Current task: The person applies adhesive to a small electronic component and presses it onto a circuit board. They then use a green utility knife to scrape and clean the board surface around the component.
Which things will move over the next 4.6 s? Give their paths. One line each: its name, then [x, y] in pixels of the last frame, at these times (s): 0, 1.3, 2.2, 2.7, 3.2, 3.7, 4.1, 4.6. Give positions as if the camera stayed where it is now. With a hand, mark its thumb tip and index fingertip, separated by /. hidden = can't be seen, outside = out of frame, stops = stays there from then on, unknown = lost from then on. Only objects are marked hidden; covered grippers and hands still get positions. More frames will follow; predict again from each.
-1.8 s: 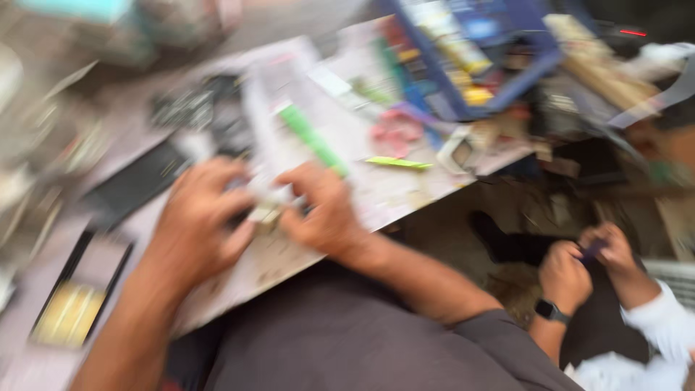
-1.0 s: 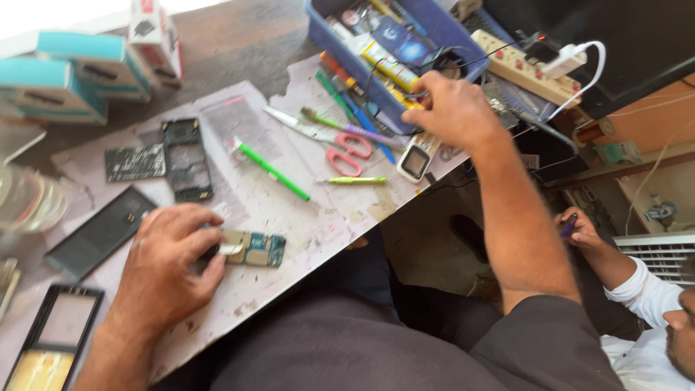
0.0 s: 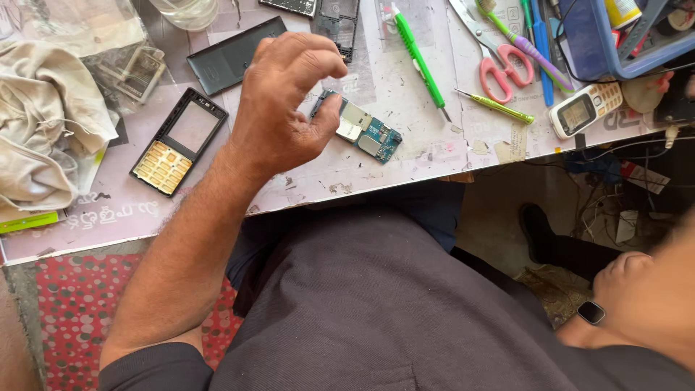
yellow adhesive tube: hidden [457, 98] [517, 101] [529, 124] [524, 123] [539, 132] [536, 137] [484, 135]
small black tube cap: hidden hidden hidden [525, 87] [497, 116] [479, 134] [478, 134] hidden
left hand: [336, 96]/[345, 73] [375, 66]/[372, 97] [464, 86]/[440, 94] [526, 107]/[493, 93] [568, 66]/[546, 66] [469, 132]/[477, 121] [335, 142]/[360, 109] [337, 130]/[339, 119]
right hand: outside [452, 112]/[456, 73] [536, 117]/[527, 86] [517, 144]/[515, 119] [529, 149]/[531, 123] [537, 156]/[540, 123] [536, 156]/[518, 131] [493, 155]/[493, 132]

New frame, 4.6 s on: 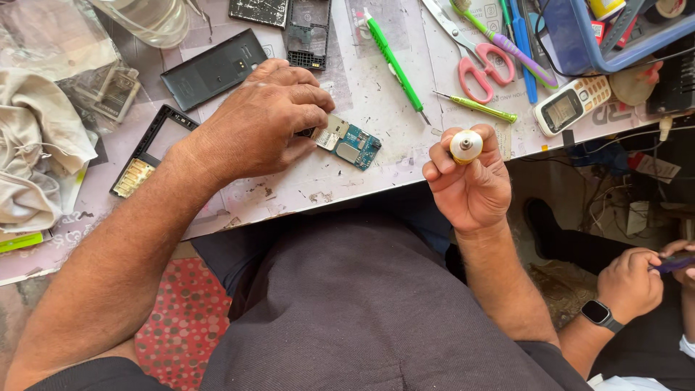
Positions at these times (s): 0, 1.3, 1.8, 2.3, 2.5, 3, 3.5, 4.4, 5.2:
yellow adhesive tube: [466, 147] [391, 131] [353, 110] [354, 102] [357, 103] [340, 96] [337, 88] [332, 89] [334, 81]
blue phone circuit board: [342, 139] [328, 135] [328, 136] [306, 126] [309, 126] [313, 125] [313, 125] [312, 123] [309, 120]
left hand: [321, 142]/[323, 131] [314, 118]/[312, 113] [315, 110]/[315, 108] [298, 153]/[292, 129] [321, 168]/[301, 114] [329, 167]/[306, 119] [331, 168]/[304, 120] [333, 172]/[305, 117] [328, 172]/[299, 120]
right hand: [476, 166]/[476, 143] [400, 146]/[426, 107] [357, 125]/[371, 79] [360, 117]/[369, 63] [362, 117]/[372, 65] [346, 111]/[349, 53] [341, 103]/[340, 44] [338, 103]/[338, 45] [341, 96]/[341, 36]

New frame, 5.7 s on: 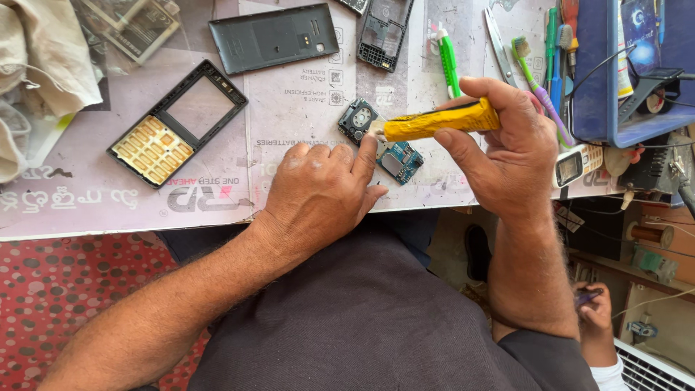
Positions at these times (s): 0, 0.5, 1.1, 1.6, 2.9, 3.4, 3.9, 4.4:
yellow adhesive tube: [439, 121] [439, 116] [445, 121] [459, 111] [481, 102] [482, 100] [464, 114] [438, 122]
right hand: [440, 132]/[466, 80] [441, 129]/[467, 83] [448, 131]/[475, 85] [470, 114]/[489, 77] [516, 93]/[497, 71] [516, 93]/[498, 72] [483, 115]/[498, 82] [443, 129]/[472, 89]

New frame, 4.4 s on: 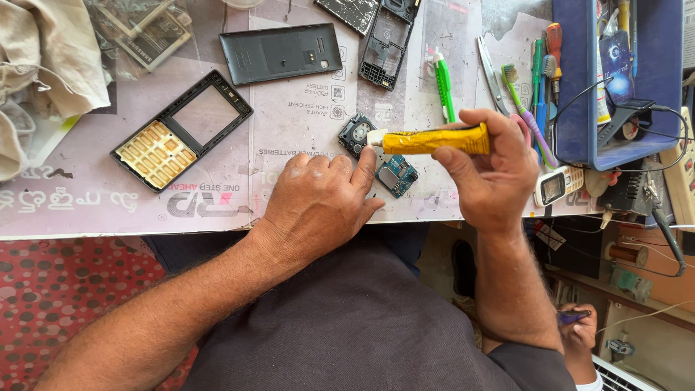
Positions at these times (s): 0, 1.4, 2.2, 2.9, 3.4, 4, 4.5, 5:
left hand: [380, 209]/[366, 153] [380, 208]/[368, 158] [388, 218]/[376, 156] [386, 229]/[374, 168] stops
right hand: [439, 148]/[467, 112] [447, 156]/[480, 120] [438, 149]/[467, 111] [434, 153]/[462, 112] [438, 146]/[466, 107] [440, 142]/[470, 105] [442, 155]/[467, 117] [441, 161]/[466, 121]

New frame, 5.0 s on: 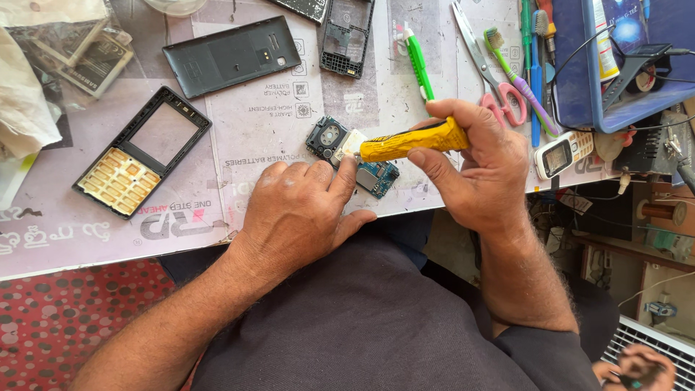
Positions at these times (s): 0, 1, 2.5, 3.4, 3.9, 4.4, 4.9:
yellow adhesive tube: [413, 141] [420, 133] [413, 149] [412, 140] [413, 128] [415, 127] [542, 155]
left hand: [369, 220]/[349, 162] [365, 219]/[345, 162] [363, 208]/[348, 166] [361, 208]/[346, 165] [361, 208]/[344, 170] [360, 209]/[342, 168] [366, 213]/[362, 173]
right hand: [414, 150]/[435, 105] [419, 142]/[444, 95] [407, 162]/[428, 112] [413, 146]/[435, 96] [411, 138]/[435, 87] [416, 136]/[438, 89] [579, 175]/[566, 145]

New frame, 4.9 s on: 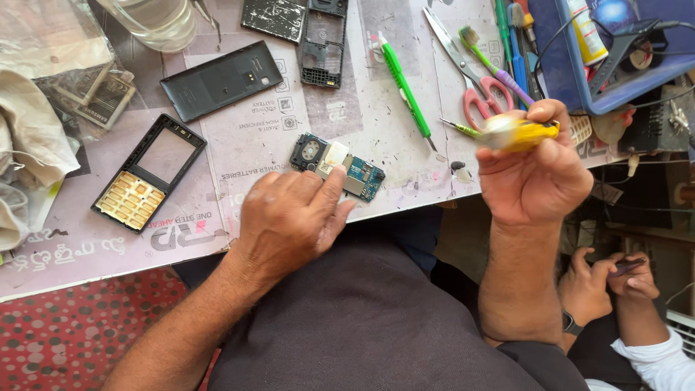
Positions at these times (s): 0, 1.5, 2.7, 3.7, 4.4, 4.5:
yellow adhesive tube: [519, 134] [455, 179] [367, 171] [459, 116] stops
small black tube cap: [457, 166] [440, 153] [302, 123] [428, 78] stops
blue phone circuit board: [338, 166] [326, 174] [326, 174] [326, 174] [325, 164] [325, 164]
left hand: [354, 205]/[344, 167] [458, 135]/[434, 157] [311, 113]/[298, 135] [290, 194]/[257, 187] [316, 178]/[300, 140] [316, 178]/[300, 140]
right hand: [550, 147]/[535, 119] [466, 195]/[503, 197] [456, 243]/[485, 229] [367, 189]/[370, 162] [328, 169]/[316, 118] [328, 169]/[315, 120]

